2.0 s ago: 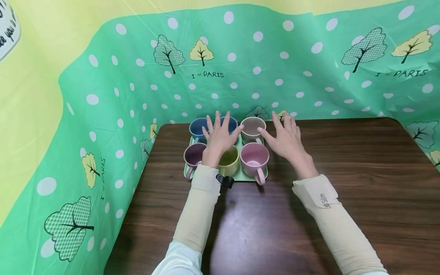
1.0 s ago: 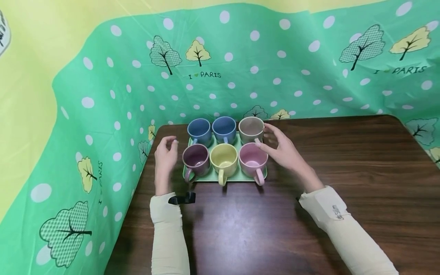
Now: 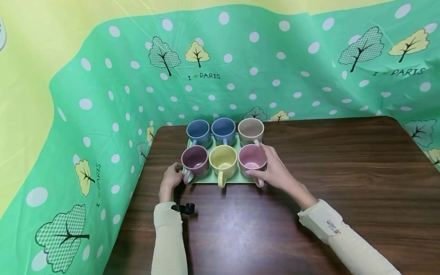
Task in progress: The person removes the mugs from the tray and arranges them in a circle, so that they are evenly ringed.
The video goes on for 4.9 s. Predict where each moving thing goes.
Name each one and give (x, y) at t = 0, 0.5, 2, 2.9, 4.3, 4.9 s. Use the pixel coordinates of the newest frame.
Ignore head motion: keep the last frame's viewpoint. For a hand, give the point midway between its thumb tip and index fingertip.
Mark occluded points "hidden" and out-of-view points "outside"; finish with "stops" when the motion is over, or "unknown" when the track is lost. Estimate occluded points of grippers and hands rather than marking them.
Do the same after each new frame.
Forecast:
pink mug: (252, 161) (252, 162) (304, 152) (327, 149) stops
right hand: (260, 157) (259, 159) (316, 146) (341, 143) (342, 140) (343, 139)

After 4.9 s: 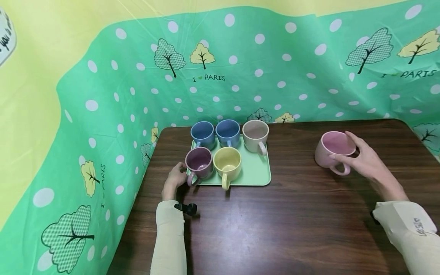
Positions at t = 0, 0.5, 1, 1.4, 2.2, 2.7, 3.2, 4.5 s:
beige mug: (256, 135) (256, 135) (256, 135) (256, 135) (256, 135) (256, 135) (255, 135) (267, 144)
right hand: (349, 142) (355, 141) (355, 140) (342, 131) (294, 129) (275, 131) (266, 130) (276, 140)

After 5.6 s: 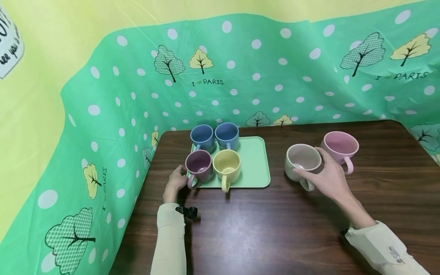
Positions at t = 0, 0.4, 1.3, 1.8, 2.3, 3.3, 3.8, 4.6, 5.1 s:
beige mug: (302, 163) (321, 169) (334, 178) (338, 177) (343, 177) (345, 177) stops
right hand: (314, 159) (331, 166) (347, 175) (352, 175) (357, 174) (362, 173) (363, 169) (327, 156) (300, 153)

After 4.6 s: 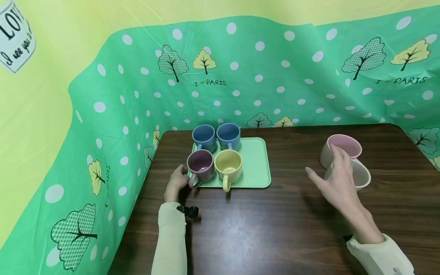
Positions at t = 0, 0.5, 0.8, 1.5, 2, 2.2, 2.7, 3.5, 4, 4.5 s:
yellow mug: (228, 166) (228, 166) (228, 166) (228, 166) (228, 166) (227, 165) (228, 166) (250, 167) (272, 172) (287, 176)
right hand: (328, 157) (302, 154) (285, 155) (255, 157) (241, 160) (238, 162) (236, 163) (258, 164) (281, 169) (297, 172)

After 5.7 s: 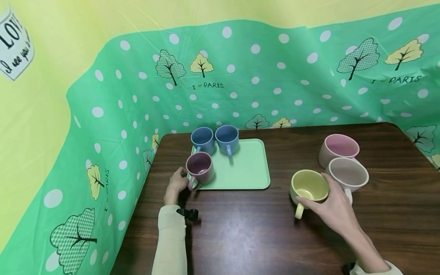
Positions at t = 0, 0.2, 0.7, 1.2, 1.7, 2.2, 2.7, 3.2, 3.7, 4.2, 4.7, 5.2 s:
yellow mug: (309, 189) (313, 190) (318, 193) (320, 194) (321, 194) (323, 195) stops
right hand: (318, 185) (322, 187) (328, 189) (331, 189) (331, 190) (332, 196) (334, 193) (339, 189) (328, 178) (295, 169) (266, 165) (241, 164)

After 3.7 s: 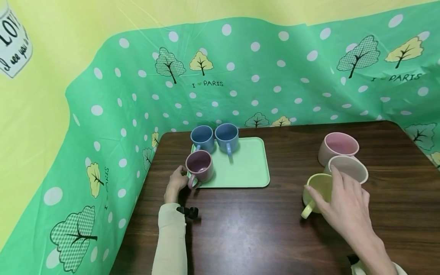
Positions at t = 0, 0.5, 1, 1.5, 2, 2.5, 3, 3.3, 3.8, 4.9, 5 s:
purple mug: (199, 166) (199, 166) (199, 166) (199, 166) (199, 166) (199, 166) (198, 165) (200, 167) (209, 170) (256, 167) (262, 166)
right hand: (328, 176) (295, 167) (266, 163) (241, 162) (222, 164) (209, 164) (204, 163) (205, 166) (213, 169) (262, 166) (268, 166)

